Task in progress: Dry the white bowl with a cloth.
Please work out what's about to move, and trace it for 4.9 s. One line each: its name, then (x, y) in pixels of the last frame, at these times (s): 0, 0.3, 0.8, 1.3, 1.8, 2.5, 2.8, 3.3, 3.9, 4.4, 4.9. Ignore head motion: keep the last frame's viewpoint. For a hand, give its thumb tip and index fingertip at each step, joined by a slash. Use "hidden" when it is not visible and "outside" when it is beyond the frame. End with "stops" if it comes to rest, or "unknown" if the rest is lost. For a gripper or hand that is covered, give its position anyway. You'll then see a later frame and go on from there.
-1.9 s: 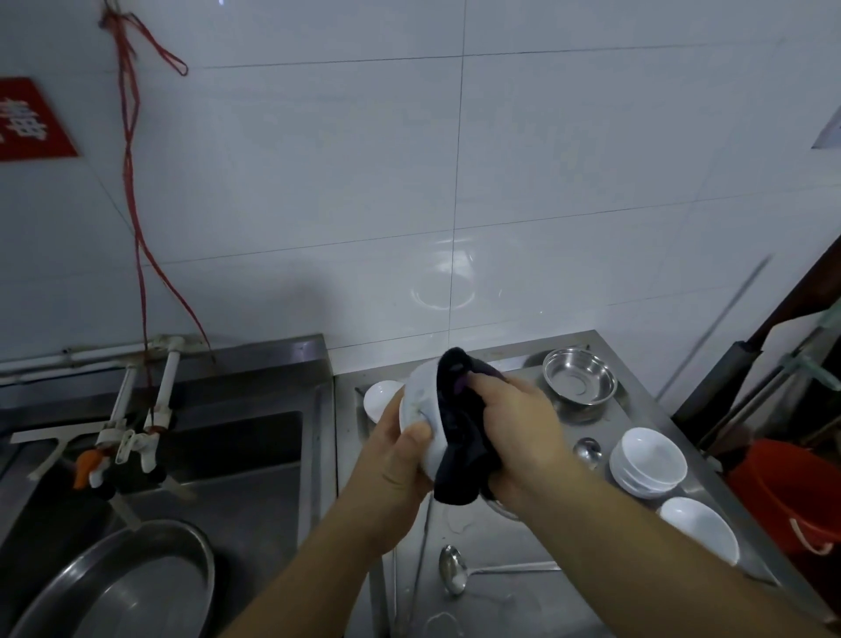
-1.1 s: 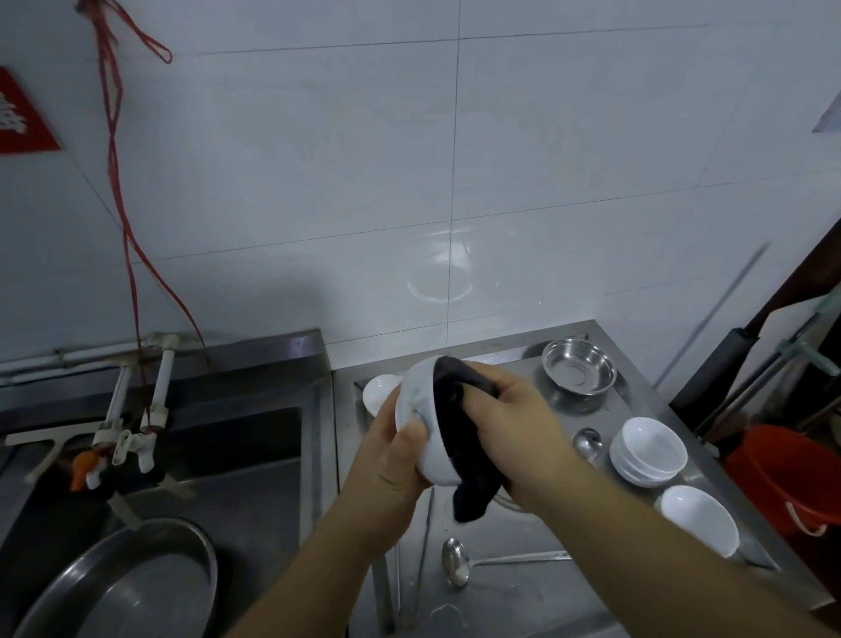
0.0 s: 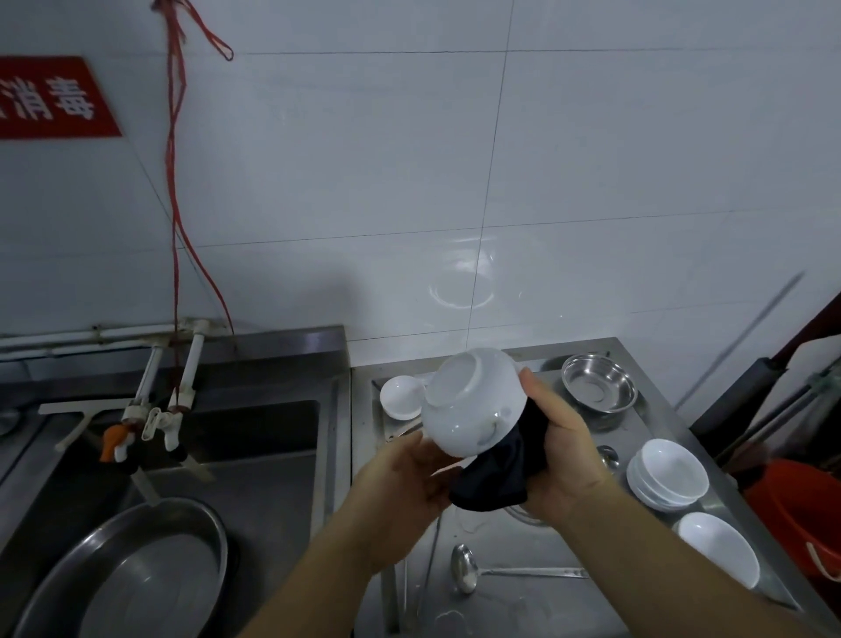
white ceramic bowl: (472, 401) (458, 393) (445, 409) (470, 422) (489, 395) (480, 365) (491, 372) (475, 379) (468, 409) (530, 441) (665, 466)
dark cloth: (501, 468) (500, 474) (497, 361) (483, 352) (522, 427) (495, 438) (495, 457) (511, 440) (499, 474) (586, 472) (729, 485)
left hand: (428, 436)/(461, 435) (405, 398)/(430, 386) (433, 401)/(447, 395) (452, 422)/(467, 419) (477, 428)/(492, 396) (478, 398)/(494, 381) (483, 387)/(498, 402) (497, 420)/(497, 434) (429, 402)/(436, 389) (488, 426)/(499, 414) (628, 451)/(638, 439)
right hand: (521, 369)/(476, 378) (513, 383)/(476, 392) (494, 359)/(490, 333) (497, 339)/(477, 333) (519, 358)/(480, 368) (490, 379)/(465, 385) (495, 371)/(466, 394) (500, 335)/(493, 348) (513, 378)/(492, 385) (568, 425)/(577, 412) (711, 471)/(711, 454)

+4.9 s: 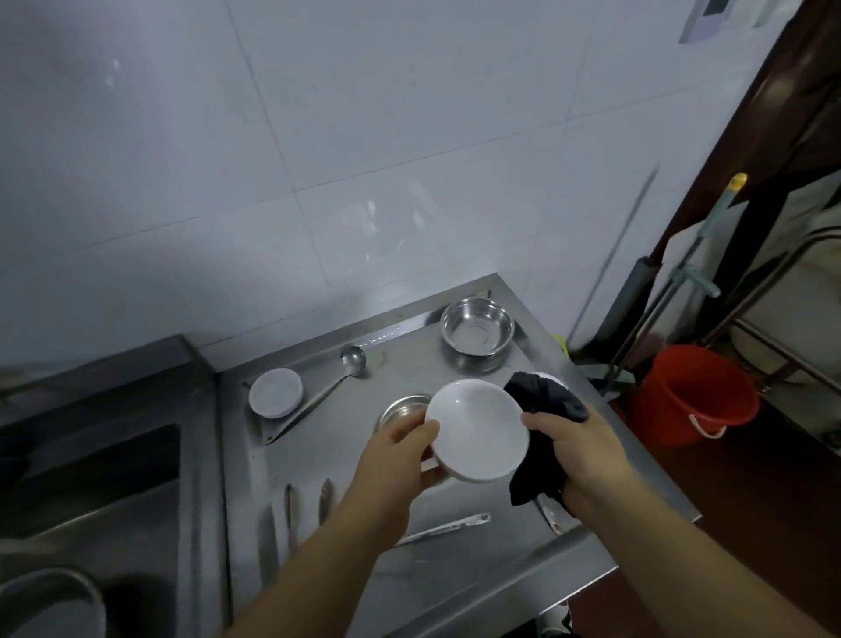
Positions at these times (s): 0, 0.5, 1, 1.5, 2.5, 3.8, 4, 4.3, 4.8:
white ceramic bowl: (477, 429) (612, 407) (619, 452) (591, 459) (580, 452) stops
white ceramic bowl: (276, 392) (276, 392) (276, 392) (276, 392) (276, 392) (276, 392) (276, 392) (276, 392) (275, 414)
dark cloth: (539, 431) (664, 399) (660, 431) (624, 432) (579, 397) (328, 432) (323, 420) (336, 423) (336, 421)
left hand: (433, 426)/(443, 410) (577, 406)/(570, 399) (583, 461)/(583, 448) (555, 470)/(557, 457) (517, 461)/(503, 448) (267, 455)/(266, 453) (266, 416)/(262, 425) (262, 406)/(253, 415) (259, 417)/(256, 430)
right hand: (522, 421)/(524, 401) (645, 406)/(650, 370) (648, 441)/(651, 415) (621, 448)/(624, 428) (588, 416)/(574, 395) (338, 439)/(330, 431) (332, 427)/(325, 418) (344, 432)/(336, 419) (344, 433)/(333, 420)

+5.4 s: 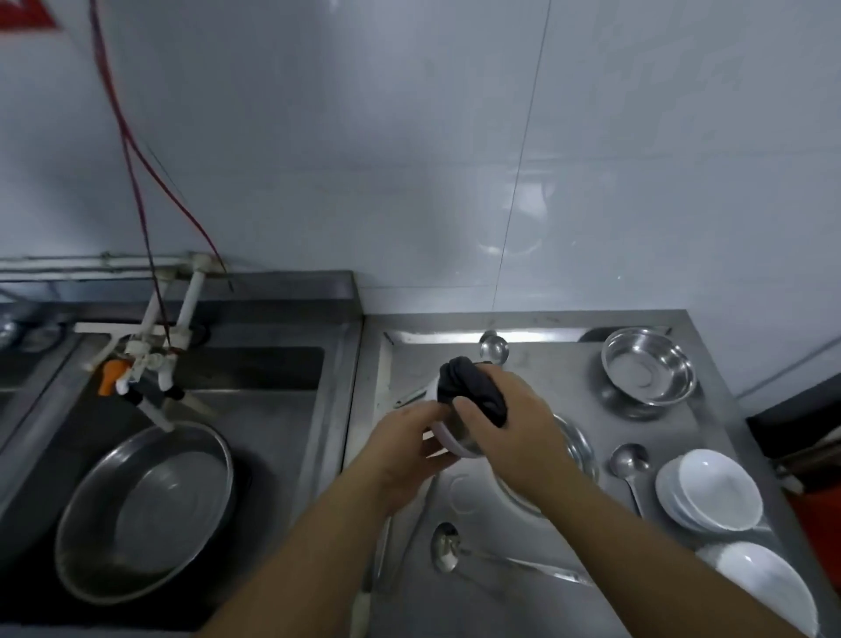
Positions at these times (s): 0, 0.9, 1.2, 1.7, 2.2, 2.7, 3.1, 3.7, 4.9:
white ceramic bowl: (449, 418) (534, 430) (487, 412) (455, 404) (488, 432) (512, 435) (533, 405) (506, 383) (548, 451)
dark cloth: (472, 388) (575, 418) (578, 492) (506, 438) (574, 509) (555, 487) (574, 502) (549, 502) (588, 450)
left hand: (452, 418)/(462, 415) (589, 445)/(545, 390) (533, 432)/(511, 363) (496, 431)/(488, 375) (532, 447)/(517, 381) (566, 470)/(527, 372) (507, 382)/(492, 358) (449, 382)/(473, 366) (527, 491)/(534, 482)
right hand: (461, 395)/(465, 376) (563, 435)/(531, 420) (522, 429)/(512, 442) (497, 383)/(472, 379) (516, 441)/(499, 453) (541, 406)/(510, 389) (604, 368)/(536, 377) (586, 393)/(525, 415) (588, 370)/(536, 380)

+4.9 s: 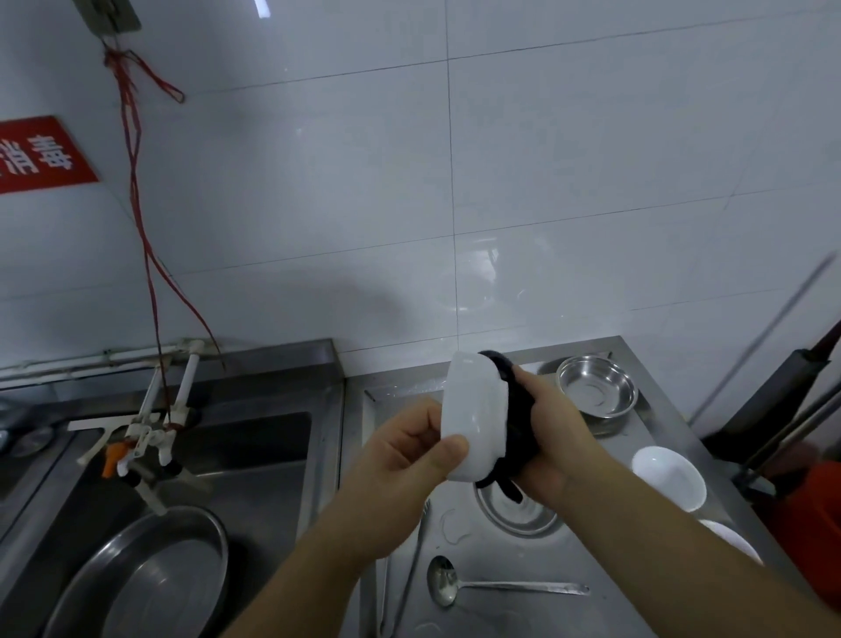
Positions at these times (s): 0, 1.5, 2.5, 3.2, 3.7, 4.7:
white ceramic bowl: (474, 414) (479, 387) (477, 405) (469, 437) (446, 491) (404, 583)
dark cloth: (515, 424) (507, 443) (510, 380) (507, 495) (497, 531) outside
left hand: (457, 433)/(466, 434) (482, 420)/(500, 399) (484, 419)/(492, 427) (432, 432)/(423, 403) (405, 497)/(415, 486) (367, 588)/(373, 572)
right hand: (503, 364)/(472, 380) (510, 389)/(485, 394) (510, 373)/(498, 362) (507, 418)/(490, 423) (503, 463)/(480, 479) outside

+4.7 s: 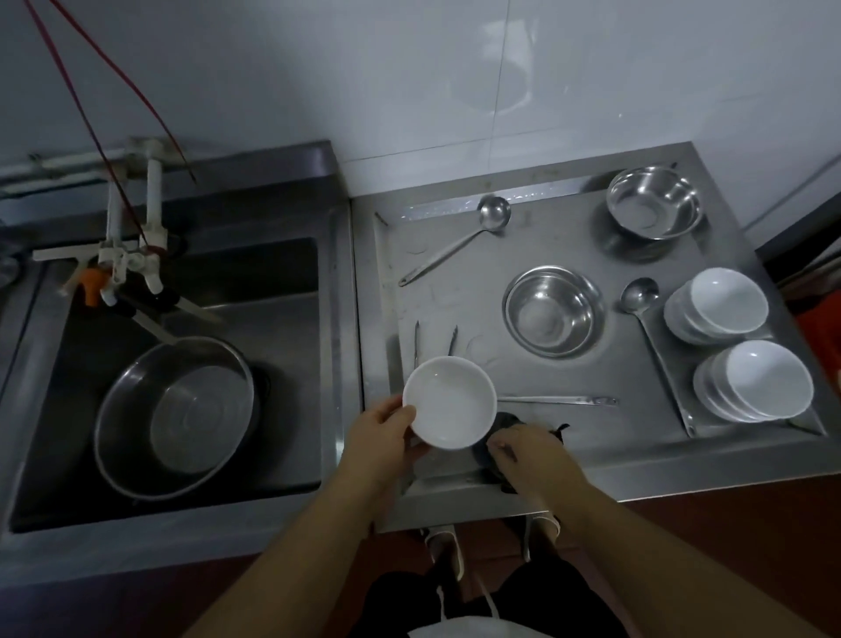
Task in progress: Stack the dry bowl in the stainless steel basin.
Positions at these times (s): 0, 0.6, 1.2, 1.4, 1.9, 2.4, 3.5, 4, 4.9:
white ceramic bowl: (449, 403) (568, 402) outside outside (816, 370) (797, 370) (773, 377) outside (693, 156)
stack of white bowls: (748, 385) (748, 385) (748, 385) (748, 385) hidden hidden (785, 383) outside (723, 156)
left hand: (411, 408)/(414, 393) (521, 398)/(526, 389) (830, 441)/(824, 429) (817, 417)/(813, 408) (759, 371)/(760, 365) (765, 367)/(750, 367) (722, 366)/(731, 378) (797, 309)/(797, 319) (666, 146)/(672, 162)
right hand: (492, 444)/(493, 450) (619, 401)/(607, 394) outside outside outside (819, 384)/(809, 374) (791, 352)/(765, 366) outside/(829, 314) (723, 123)/(683, 168)

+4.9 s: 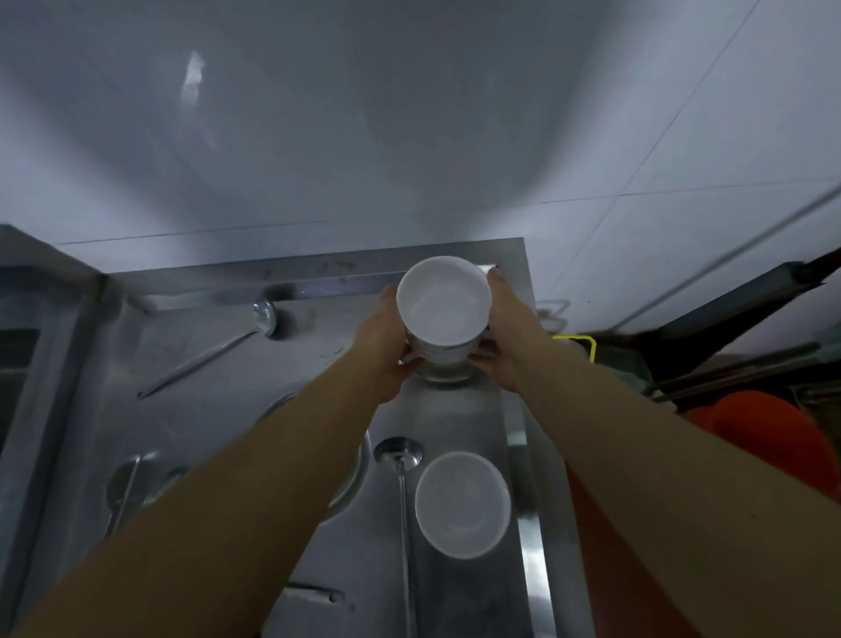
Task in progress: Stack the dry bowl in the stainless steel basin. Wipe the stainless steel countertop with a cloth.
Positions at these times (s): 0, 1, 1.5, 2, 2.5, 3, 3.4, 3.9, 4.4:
stack of white bowls: (463, 504) (463, 504) (463, 504) (461, 500) (464, 398) (450, 272) (447, 277) stops
left hand: (405, 286)/(420, 304) (391, 312)/(411, 322) (405, 471)/(422, 475) (421, 502)/(436, 504) (413, 393)/(433, 394) (408, 253)/(422, 275) (408, 259)/(410, 278) (388, 328)/(399, 339) (375, 556)/(374, 533)
right hand: (485, 261)/(463, 297) (497, 295)/(481, 314) (491, 437)/(487, 452) (502, 482)/(489, 484) (512, 370)/(496, 382) (487, 244)/(482, 265) (486, 250)/(485, 271) (495, 315)/(486, 329) (436, 549)/(436, 571)

